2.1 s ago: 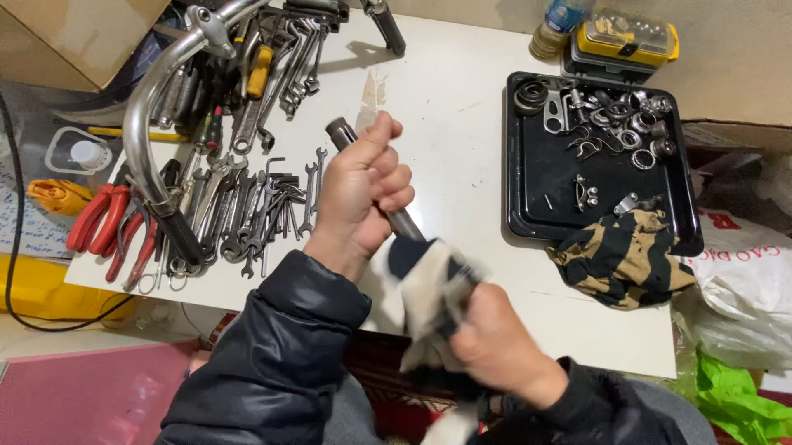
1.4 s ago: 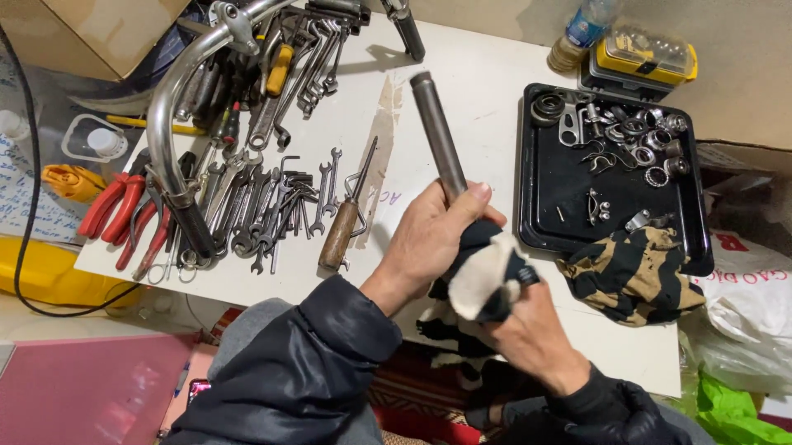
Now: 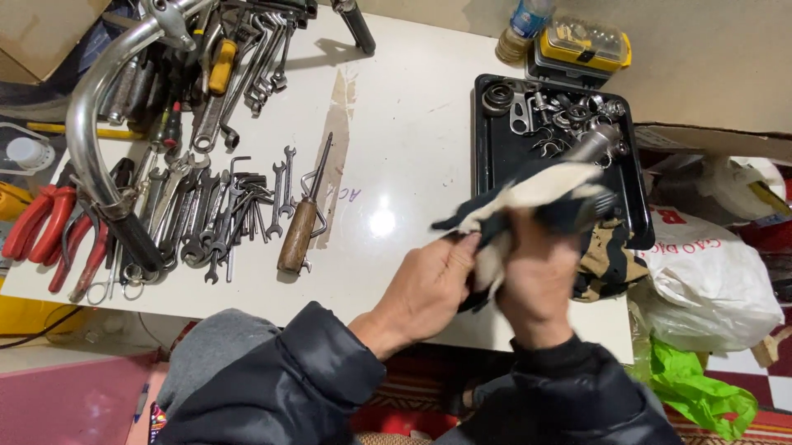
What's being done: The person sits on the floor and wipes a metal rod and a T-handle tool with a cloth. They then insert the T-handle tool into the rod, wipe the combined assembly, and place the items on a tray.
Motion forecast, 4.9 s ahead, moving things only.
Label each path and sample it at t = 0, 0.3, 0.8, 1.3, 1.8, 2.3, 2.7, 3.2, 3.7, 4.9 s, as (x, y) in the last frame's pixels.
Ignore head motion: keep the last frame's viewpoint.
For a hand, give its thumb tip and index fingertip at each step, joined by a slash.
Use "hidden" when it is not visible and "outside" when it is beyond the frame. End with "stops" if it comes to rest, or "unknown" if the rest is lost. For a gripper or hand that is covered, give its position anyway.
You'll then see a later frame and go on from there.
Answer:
grey metal tube: (530, 205) (510, 240) (534, 217) (504, 229) (510, 228) (517, 229) (503, 228) (505, 244) (513, 232) (445, 207)
black and white striped cloth: (526, 213) (554, 204) (560, 187) (527, 218) (548, 206) (552, 206) (509, 209) (531, 212) (546, 201) (469, 172)
left hand: (473, 237)/(473, 293) (471, 241)/(490, 293) (480, 259)/(480, 275) (466, 232)/(475, 288) (464, 240)/(482, 293) (471, 247)/(482, 301) (461, 264)/(459, 280) (462, 247)/(486, 293) (473, 268)/(468, 303) (426, 218)/(445, 262)
right hand: (513, 216)/(525, 193) (563, 182)/(536, 186) (552, 175)/(542, 170) (576, 198)/(526, 186) (597, 188)/(536, 189) (589, 183)/(549, 167) (498, 209)/(501, 204) (548, 203)/(537, 174) (563, 180)/(553, 160) (484, 221)/(504, 169)

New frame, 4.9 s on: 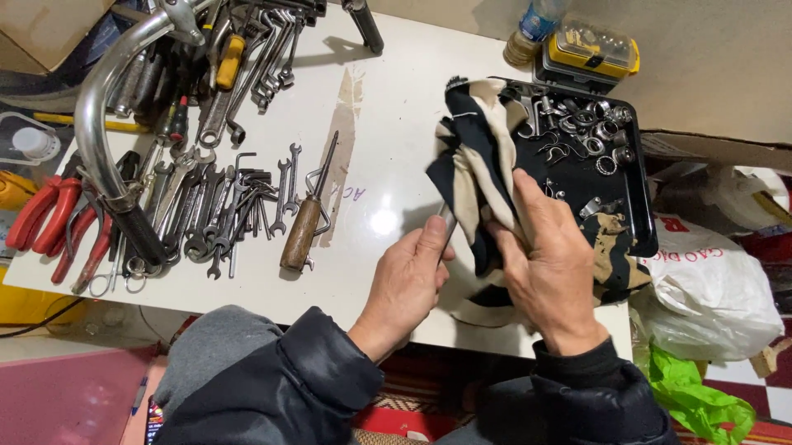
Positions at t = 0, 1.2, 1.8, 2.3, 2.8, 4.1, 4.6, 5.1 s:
grey metal tube: (453, 208) (481, 200) (523, 238) (536, 247) (525, 246) (518, 226) (532, 240) (506, 217)
black and white striped cloth: (478, 173) (456, 242) (514, 216) (530, 210) (532, 215) (518, 224) (548, 211) (497, 234)
left hand: (434, 218)/(450, 262) (450, 232)/(469, 261) (484, 260)/(489, 311) (487, 260)/(496, 318) (488, 262)/(482, 308) (484, 266)/(473, 294) (496, 267)/(486, 311) (466, 240)/(482, 288)
right hand: (491, 222)/(514, 171) (462, 229)/(449, 228) (531, 191)/(554, 154) (634, 172)/(595, 165) (578, 183)/(564, 169) (546, 202)/(527, 183) (596, 181)/(582, 160) (514, 212)/(488, 195)

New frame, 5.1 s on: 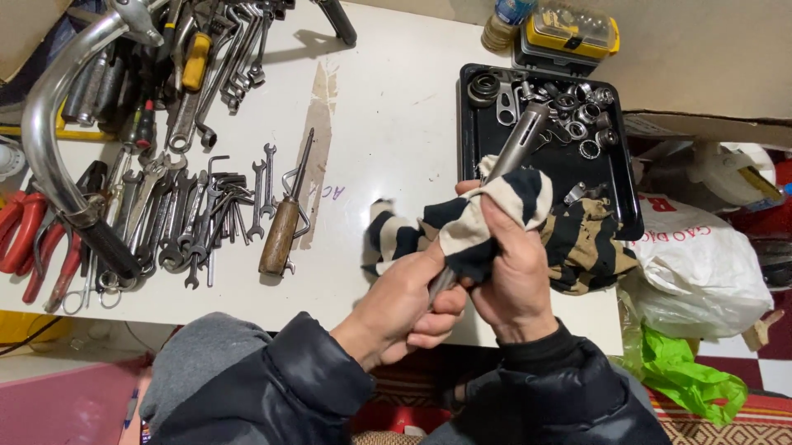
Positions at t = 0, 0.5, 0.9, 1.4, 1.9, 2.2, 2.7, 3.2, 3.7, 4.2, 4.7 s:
grey metal tube: (483, 208) (491, 236) (489, 195) (508, 206) (437, 265) (434, 243) (407, 234) (431, 263) (397, 219) (397, 228) (402, 198)
black and white striped cloth: (474, 226) (514, 209) (461, 230) (501, 242) (434, 280) (426, 256) (431, 293) (414, 264) (449, 308) (437, 292) (440, 307)
left hand: (444, 233)/(463, 282) (481, 268)/(460, 282) (441, 233)/(445, 287) (441, 242)/(439, 267) (426, 182)/(420, 192) (447, 202)/(424, 204) (377, 159)/(374, 165) (405, 193)/(413, 191) (338, 143)/(358, 140) (350, 151)/(353, 150) (416, 202)/(434, 177)
right hand: (489, 202)/(462, 187) (545, 166)/(520, 164) (466, 213)/(460, 190) (506, 202)/(479, 186) (426, 258)/(416, 264) (423, 254)/(426, 240) (423, 297)/(419, 294) (416, 260)/(403, 259) (443, 298)/(428, 279) (443, 308)/(428, 279) (432, 295)/(417, 272)

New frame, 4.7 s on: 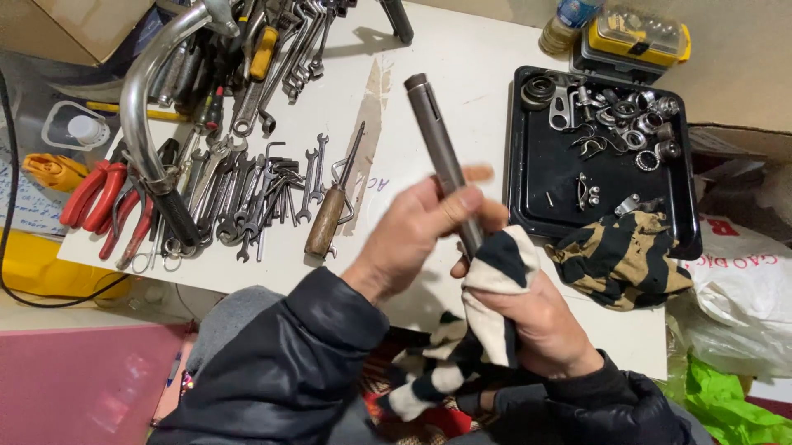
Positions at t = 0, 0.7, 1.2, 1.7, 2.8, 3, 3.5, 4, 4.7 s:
grey metal tube: (455, 192) (496, 214) (530, 275) (496, 241) (490, 257) (475, 269) (424, 247) (413, 237) (420, 235)
long thin bolt with thick end (T-handle tool): hidden hidden hidden hidden (587, 203) (627, 207) (640, 208) (613, 216) (542, 240)
black and white striped cloth: (485, 303) (558, 216) (569, 225) (574, 224) (528, 256) stops
left hand: (474, 195)/(489, 173) (496, 228)/(498, 242) (528, 230)/(504, 306) (506, 242)/(504, 243) (490, 273)/(488, 277) (483, 283)/(476, 282) (431, 245)/(418, 237) (414, 230)/(397, 227) (484, 232)/(469, 218)
right hand: (476, 291)/(463, 267) (603, 207)/(565, 164) (577, 202)/(581, 151) (596, 172)/(597, 173) (690, 150)/(662, 153) (773, 157)/(741, 160) (791, 177)/(759, 181) (738, 165)/(710, 176) (619, 157)/(608, 170)

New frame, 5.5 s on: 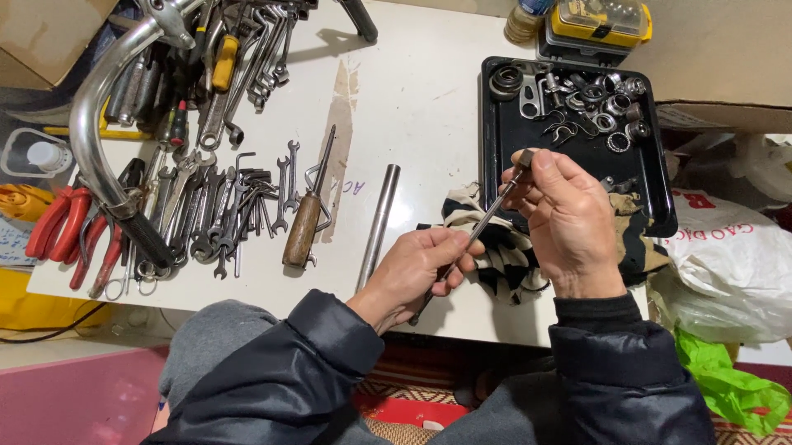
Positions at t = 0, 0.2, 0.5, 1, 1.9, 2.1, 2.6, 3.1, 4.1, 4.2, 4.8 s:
black and tan striped cloth: (635, 245) (635, 245) (635, 245) (635, 245) (635, 245) (635, 245) (635, 245) (635, 245) (635, 245) (635, 245) (627, 218)
right hand: (544, 153)/(524, 157) (543, 153)/(522, 155) (544, 151)/(523, 153) (546, 153)/(526, 154) (551, 152)/(528, 152) (553, 150)/(531, 151) (551, 152)/(529, 155) (554, 152)/(531, 155) (610, 153)/(591, 152) (631, 181)/(652, 171) (670, 226)/(673, 215)

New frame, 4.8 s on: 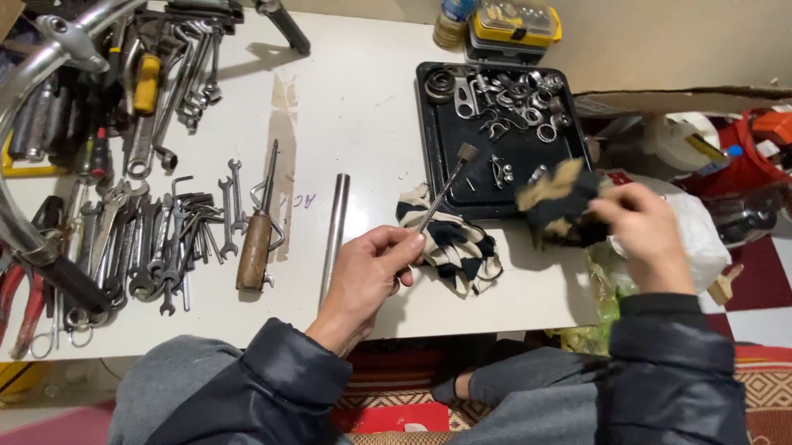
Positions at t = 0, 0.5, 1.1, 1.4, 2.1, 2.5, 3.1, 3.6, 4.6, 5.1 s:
long thin bolt with thick end (T-handle tool): (421, 227) (419, 222) (426, 221) (435, 233) (441, 252) (429, 224) (399, 208) (418, 214) (427, 234) hidden
black and tan striped cloth: (563, 205) (422, 220) (424, 219) (441, 215) (458, 224) (428, 194) (462, 205) (465, 202) (411, 208) (450, 230)
left hand: (420, 242)/(425, 244) (415, 239)/(426, 225) (412, 244)/(417, 235) (433, 241)/(424, 264) (433, 260)/(435, 276) (416, 225)/(420, 245) (388, 213)/(407, 229) (404, 218)/(421, 237) (407, 239)/(418, 266) (430, 250)/(420, 268)
right hand: (599, 208)/(600, 198) (480, 192)/(476, 155) (454, 178)/(434, 180) (488, 176)/(465, 178) (485, 176)/(466, 171) (474, 156)/(456, 156) (488, 204)/(463, 176) (460, 212)/(454, 184) (481, 168)/(466, 180) (482, 169)/(463, 167)

